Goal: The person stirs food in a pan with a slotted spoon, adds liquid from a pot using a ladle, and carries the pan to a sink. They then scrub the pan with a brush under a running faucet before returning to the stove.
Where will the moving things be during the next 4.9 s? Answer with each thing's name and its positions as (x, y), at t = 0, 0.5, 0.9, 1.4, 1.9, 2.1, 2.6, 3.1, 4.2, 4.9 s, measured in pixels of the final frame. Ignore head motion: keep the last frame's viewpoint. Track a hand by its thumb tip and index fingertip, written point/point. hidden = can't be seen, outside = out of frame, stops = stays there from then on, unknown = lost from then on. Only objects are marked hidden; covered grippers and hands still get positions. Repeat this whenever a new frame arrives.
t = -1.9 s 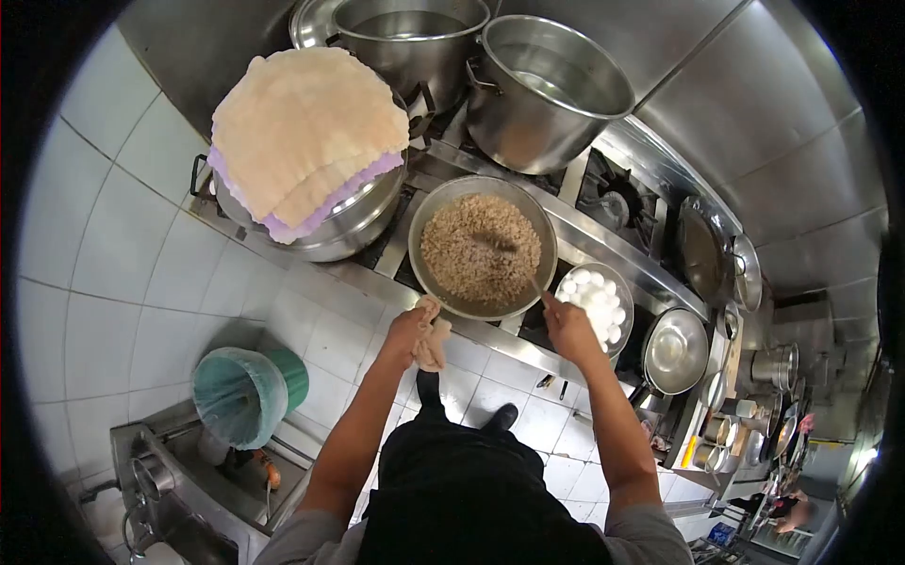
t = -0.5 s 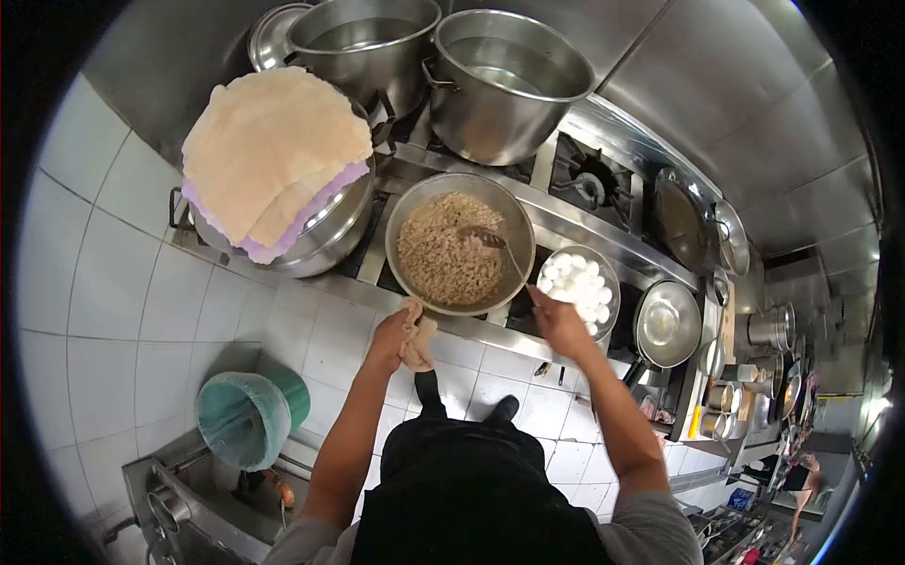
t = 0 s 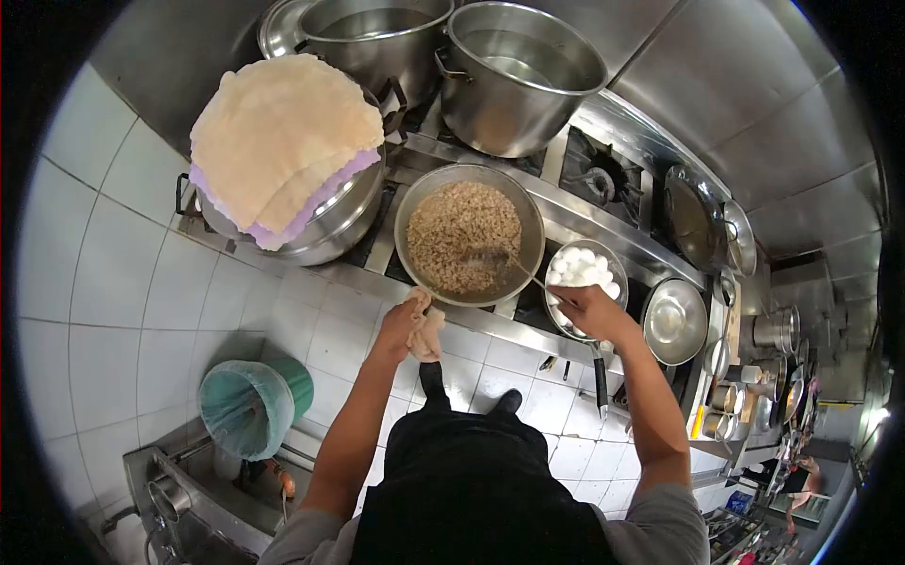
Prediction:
metal slotted spoon: (512, 263) (514, 243) (484, 243) (506, 235) (636, 268) (724, 330) (741, 349) (738, 353) (735, 360) hidden
peach kitchen rag: (427, 331) (427, 330) (426, 333) (394, 387) hidden hidden hidden (546, 484) (710, 423) (700, 472)
left hand: (416, 301)/(428, 300) (413, 298)/(423, 299) (410, 298)/(419, 300) (372, 363)/(383, 360) (393, 431)/(391, 424) (434, 438)/(429, 432) (520, 473)/(512, 470) (527, 481)/(517, 479) (522, 473)/(511, 468) (456, 522)/(452, 518)
right hand: (566, 307)/(552, 291) (539, 289)/(535, 271) (514, 288)/(511, 266) (520, 307)/(521, 281) (637, 335)/(628, 324) (712, 382)/(706, 370) (728, 373)/(734, 366) (732, 377)/(739, 372) (684, 425)/(694, 418) (544, 514)/(534, 503)

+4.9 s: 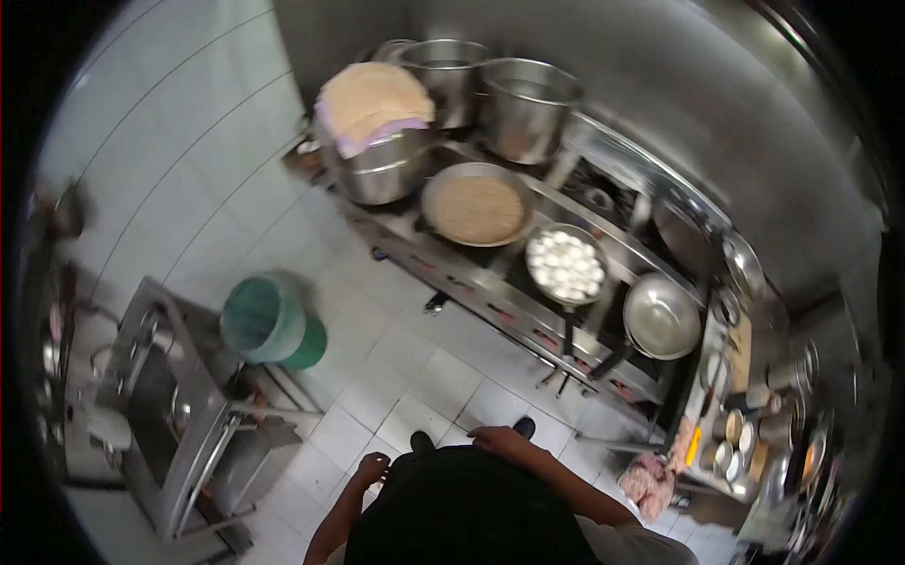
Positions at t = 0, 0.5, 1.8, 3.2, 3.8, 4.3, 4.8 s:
left hand: (390, 460)/(389, 460) (353, 467)/(356, 472) (393, 321)/(394, 325) (430, 264)/(432, 265) stops
right hand: (476, 446)/(471, 435) (422, 437)/(425, 427) (370, 420)/(377, 423) (377, 391)/(380, 391) stops

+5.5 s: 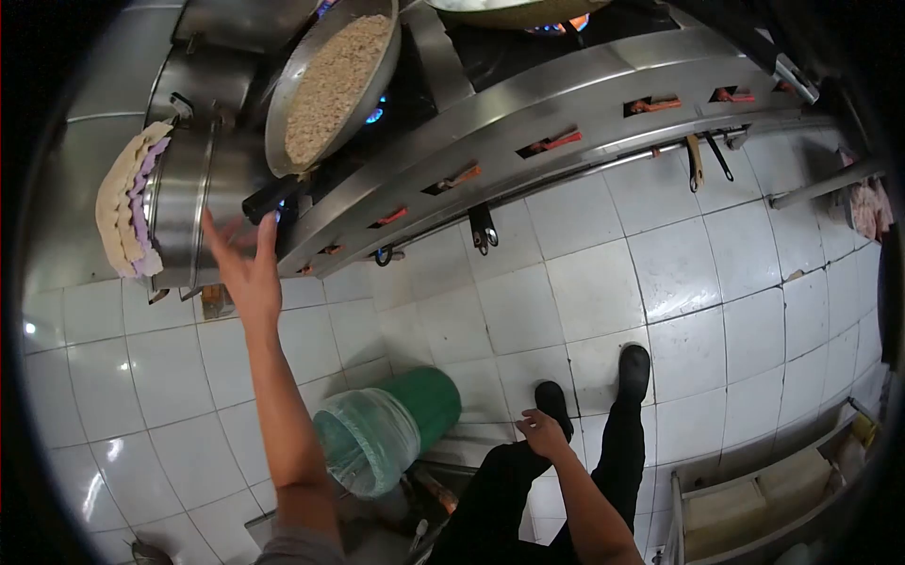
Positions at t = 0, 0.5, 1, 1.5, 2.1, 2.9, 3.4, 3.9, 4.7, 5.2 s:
frying pan of minced meat: (334, 88) (333, 91) (326, 86) (312, 87) stops
left hand: (264, 215)/(212, 211) (263, 202)/(243, 198) (240, 239)/(196, 223) (250, 213)/(232, 209) (423, 421)/(397, 388) (488, 435)/(478, 409) (579, 534)/(576, 505) (559, 428)/(543, 371) (616, 201)/(589, 152) (507, 463)/(490, 456)
right hand: (518, 424)/(525, 414) (522, 423)/(529, 413) (536, 421)/(543, 412) (634, 470)/(634, 460) (693, 517)/(691, 510) outside outside outside (783, 503)/(775, 482) (796, 367)/(785, 361)

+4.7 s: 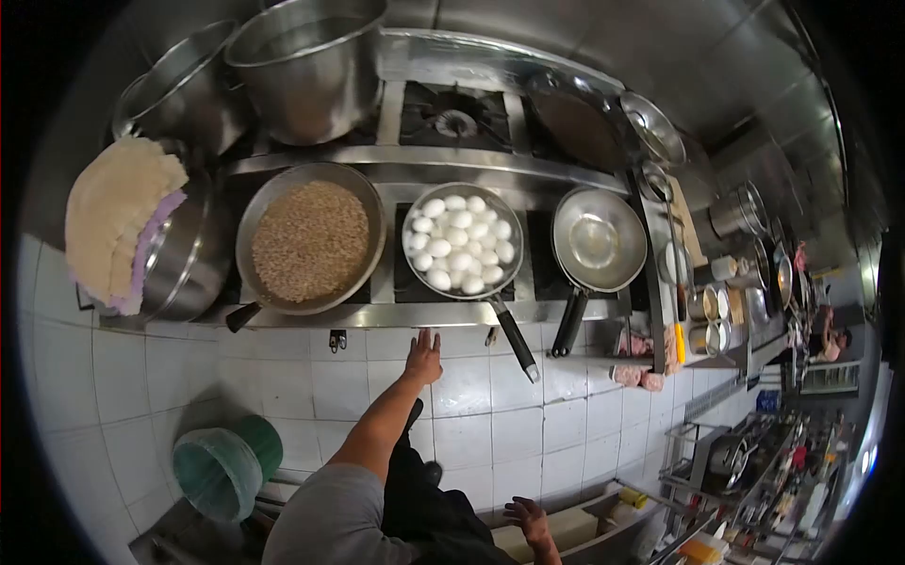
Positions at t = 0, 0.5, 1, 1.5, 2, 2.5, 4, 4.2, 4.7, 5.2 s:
batch of white eggs: (461, 244) (461, 244) (461, 244) (461, 244) (461, 244) (461, 244) (461, 244) (461, 244) (463, 239) (465, 263)
left hand: (438, 367)/(433, 338) (357, 493)/(343, 489) (420, 527)/(417, 529) unknown
right hand: (517, 506)/(513, 500) (517, 455)/(513, 452) (530, 414)/(529, 409) (393, 506)/(397, 503) (351, 544)/(355, 537) (345, 540)/(348, 533) (372, 516)/(375, 503) (400, 501)/(395, 494) (508, 338)/(510, 344) (498, 358)/(506, 359)

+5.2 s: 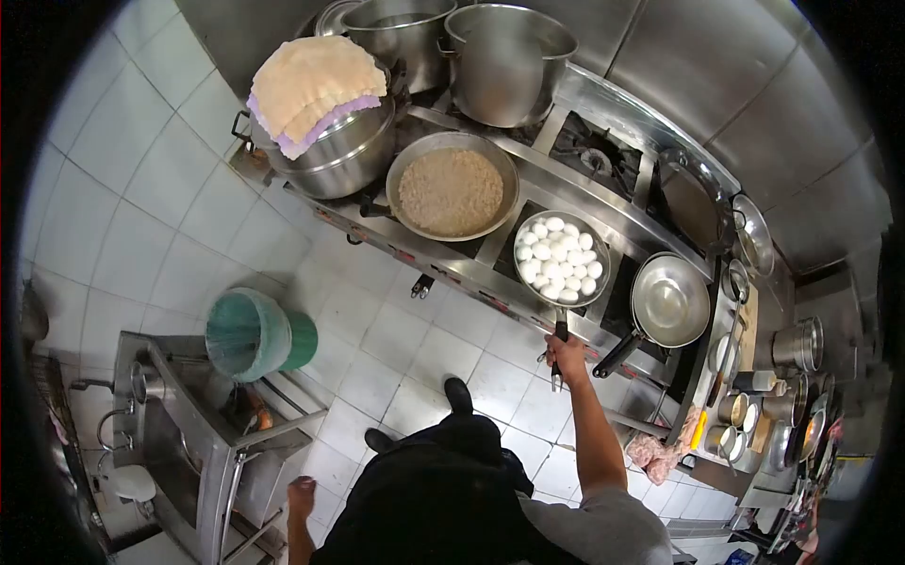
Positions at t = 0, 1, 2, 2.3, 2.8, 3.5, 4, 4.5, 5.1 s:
yellowish frying pan with long black handle: (561, 258) (238, 363) (186, 435) (196, 432) (200, 430) (207, 433) (196, 427) (182, 417) (170, 438)
batch of white eggs: (559, 260) (201, 388) (158, 453) (165, 455) (163, 456) (167, 463) (158, 471) (141, 465) (141, 465)
left hand: (312, 483)/(309, 479) (306, 529)/(309, 529) (340, 554)/(343, 553) (299, 562)/(302, 563) (285, 558)/(290, 560) (284, 554)/(287, 555) (239, 548)/(241, 547) (155, 483)/(150, 473) (152, 421)/(157, 422)
right hand: (548, 338)/(553, 343) (269, 430)/(273, 426) (197, 444)/(197, 439) (204, 445)/(205, 440) (205, 441)/(204, 436) (209, 435)/(208, 427) (204, 438)/(201, 431) (197, 435)/(190, 424) (188, 461)/(194, 462)

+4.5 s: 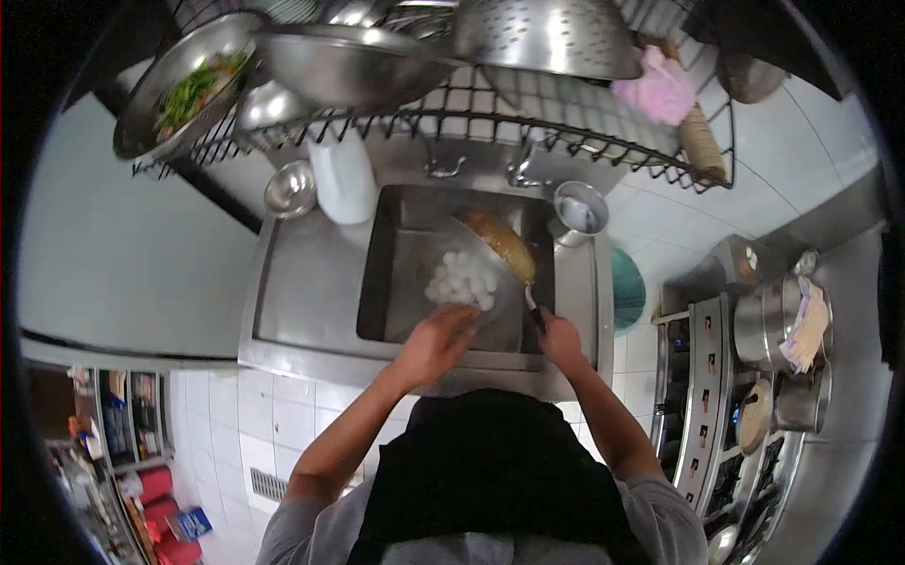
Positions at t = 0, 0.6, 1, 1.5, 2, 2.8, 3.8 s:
yellowish frying pan with long black handle: (495, 251) (481, 261) (476, 256) (465, 257) (480, 261) (488, 253) (453, 243)
bamboo scrubbing brush: (696, 130) (696, 130) (696, 130) (696, 130) (707, 95) (605, 326) (510, 269)
left hand: (468, 334)/(472, 308) (538, 256)/(525, 255) (484, 334)/(493, 350) (459, 370)/(452, 376) (443, 356)/(426, 365) (430, 335)/(411, 346) (421, 342)/(413, 347)
right hand: (544, 329)/(546, 308) (512, 343)/(516, 353) (469, 331)/(468, 338) (726, 186)/(737, 169) (712, 138)/(726, 113) (672, 398)/(685, 357) (511, 290)/(522, 282)

